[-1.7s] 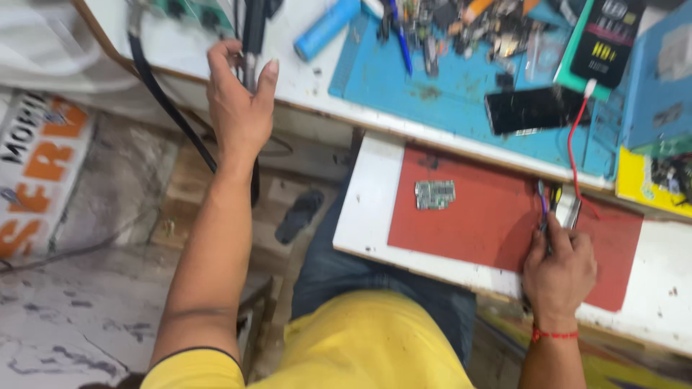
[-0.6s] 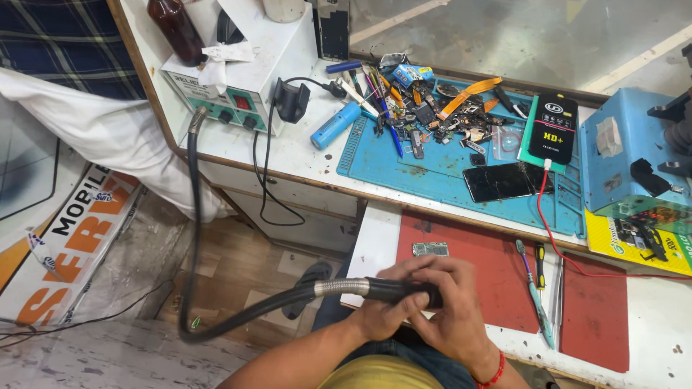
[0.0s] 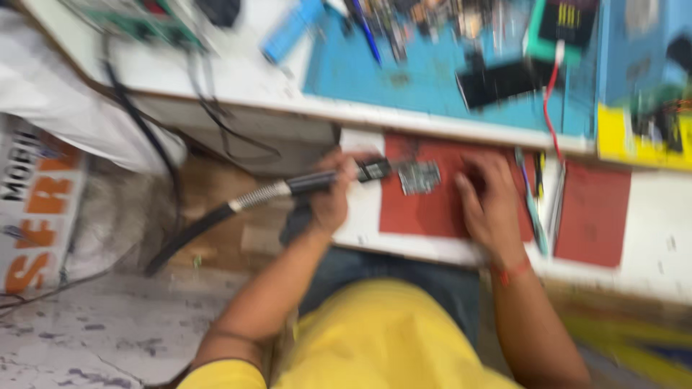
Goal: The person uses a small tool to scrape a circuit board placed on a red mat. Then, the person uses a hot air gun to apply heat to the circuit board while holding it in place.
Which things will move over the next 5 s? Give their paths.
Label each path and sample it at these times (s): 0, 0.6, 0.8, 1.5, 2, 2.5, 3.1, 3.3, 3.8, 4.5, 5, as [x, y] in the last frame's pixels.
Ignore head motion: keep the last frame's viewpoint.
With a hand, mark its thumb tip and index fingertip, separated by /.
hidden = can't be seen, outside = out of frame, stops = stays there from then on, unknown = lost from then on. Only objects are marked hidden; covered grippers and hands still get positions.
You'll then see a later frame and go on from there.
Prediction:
black hot air gun handpiece: [333, 177] [346, 187] [350, 192] [364, 192] [361, 192] [360, 191] [359, 187] [364, 187] [363, 187] [350, 187] [354, 190]
left hand: [357, 169]/[376, 159] [364, 183]/[375, 169] [366, 181]/[375, 167] [384, 183]/[388, 165] [382, 187]/[386, 170] [384, 187]/[389, 174] [377, 175]/[384, 167] [385, 181]/[392, 171] [384, 181]/[391, 171] [371, 182]/[377, 170] [374, 182]/[381, 171]
right hand: [462, 181]/[467, 163] [444, 193]/[432, 161] [440, 190]/[426, 158] [448, 181]/[438, 158] [450, 182]/[441, 159] [451, 183]/[443, 161] [451, 177]/[441, 154] [446, 176]/[437, 151] [444, 176]/[434, 152] [448, 180]/[441, 157] [444, 178]/[435, 153]

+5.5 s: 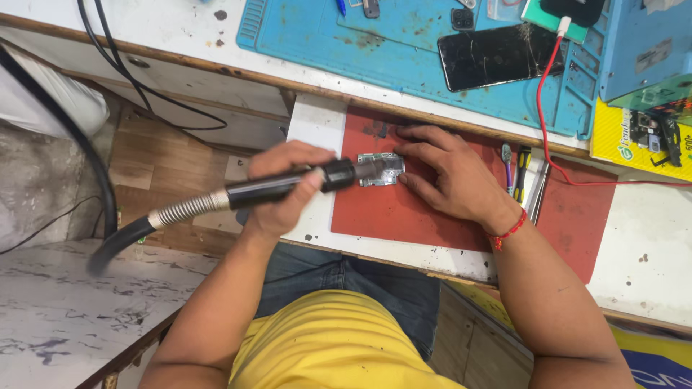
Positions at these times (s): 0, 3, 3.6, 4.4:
small green circuit board: [382, 170] [365, 176] [382, 169] [389, 174]
left hand: [320, 179]/[326, 162] [311, 164]/[319, 154] [317, 177]/[325, 163] [314, 178]/[320, 163]
right hand: [404, 179]/[398, 148] [510, 239]/[533, 187] [405, 188]/[397, 156] [414, 183]/[408, 158]

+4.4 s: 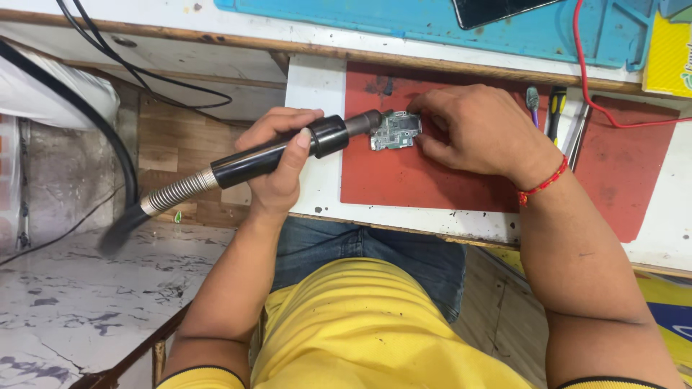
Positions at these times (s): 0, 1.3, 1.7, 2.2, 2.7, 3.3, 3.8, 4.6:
black hot air gun handpiece: [281, 152] [301, 169] [294, 150] [296, 147] [297, 155] [284, 147] [297, 161] [301, 161]
left hand: [311, 143]/[317, 126] [323, 154]/[328, 137] [320, 140]/[328, 127] [315, 131]/[322, 117] [316, 139]/[324, 126] [312, 139]/[317, 123] [330, 155]/[334, 138] [325, 145]/[327, 127]
right hand: [424, 138]/[416, 111] [429, 137]/[418, 107] [427, 128]/[414, 95] [423, 126]/[409, 90] [422, 128]/[408, 96] [423, 131]/[413, 103] [424, 131]/[415, 103] [430, 131]/[427, 104]

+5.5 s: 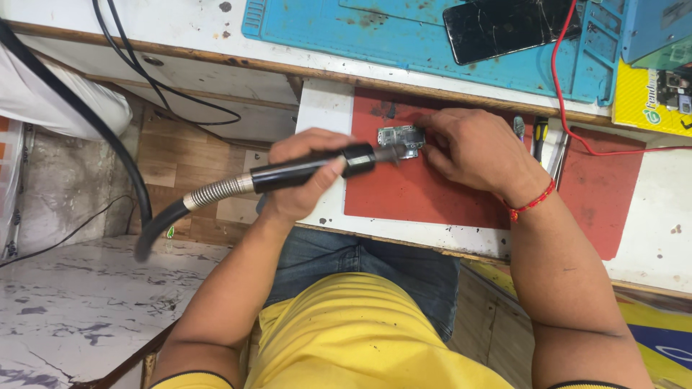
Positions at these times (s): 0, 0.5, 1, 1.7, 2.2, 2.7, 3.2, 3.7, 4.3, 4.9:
black hot air gun handpiece: [314, 169] [311, 170] [321, 180] [307, 164] [304, 154] [301, 155] [303, 160] [302, 159] [314, 171] [302, 161]
left hand: [340, 162]/[343, 145] [337, 160]/[340, 144] [346, 172]/[349, 153] [335, 157]/[340, 142] [335, 150]/[339, 137] [330, 148]/[333, 134] [333, 152]/[335, 138] [331, 151]/[332, 136] [338, 161]/[340, 144] [327, 150]/[329, 136]
right hand: [428, 149]/[418, 124] [426, 151]/[416, 124] [430, 154]/[421, 128] [427, 147]/[416, 121] [425, 143]/[415, 115] [425, 148]/[413, 119] [426, 152]/[416, 123] [424, 152]/[416, 123] [425, 151]/[414, 122] [435, 145]/[432, 120]

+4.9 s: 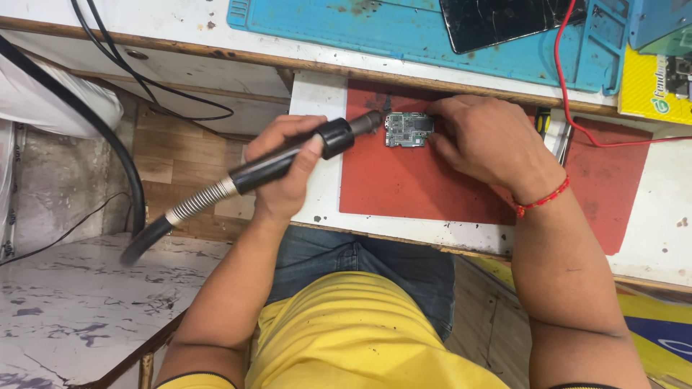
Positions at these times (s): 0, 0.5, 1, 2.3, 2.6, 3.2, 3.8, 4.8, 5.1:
black hot air gun handpiece: [292, 157] [294, 155] [296, 164] [301, 164] [301, 159] [306, 175] [297, 164] [294, 159] [302, 171]
small green circuit board: [409, 130] [403, 138] [396, 138] [396, 135] [396, 136] [393, 133] [399, 142] stops
left hand: [318, 145]/[320, 130] [325, 147]/[326, 130] [329, 157]/[329, 142] [328, 151]/[327, 133] [333, 153]/[331, 137] [333, 160]/[334, 144] [333, 159]/[334, 143] [324, 151]/[327, 137] [334, 164]/[335, 147]
right hand: [433, 137]/[429, 111] [431, 143]/[416, 114] [423, 146]/[413, 118] [425, 140]/[413, 109] [423, 139]/[412, 109] [422, 140]/[412, 111] [426, 144]/[413, 118] [426, 148]/[418, 123] [427, 147]/[419, 124]

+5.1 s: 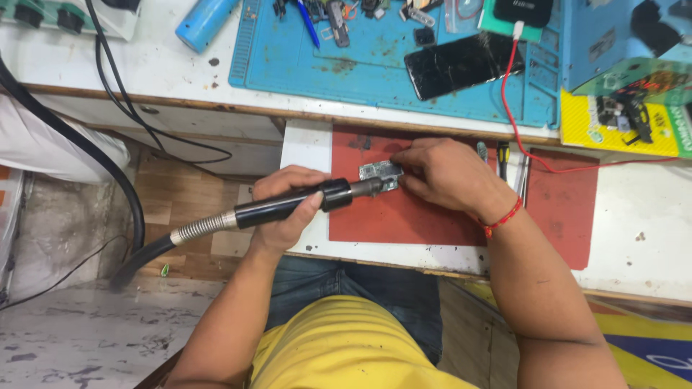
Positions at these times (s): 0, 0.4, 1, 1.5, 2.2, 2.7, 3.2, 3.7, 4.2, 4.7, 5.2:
black hot air gun handpiece: [293, 204] [294, 198] [291, 200] [293, 197] [288, 195] [291, 198] [289, 200] [283, 192] [292, 200] [298, 206] [298, 207]
left hand: [321, 197]/[322, 183] [316, 187]/[317, 175] [321, 193]/[320, 177] [318, 192]/[318, 175] [316, 189]/[317, 176] [319, 191]/[318, 177] [314, 189]/[317, 177] [309, 181]/[312, 170] [316, 193]/[316, 177] [323, 196]/[323, 178] [324, 195]/[322, 179]

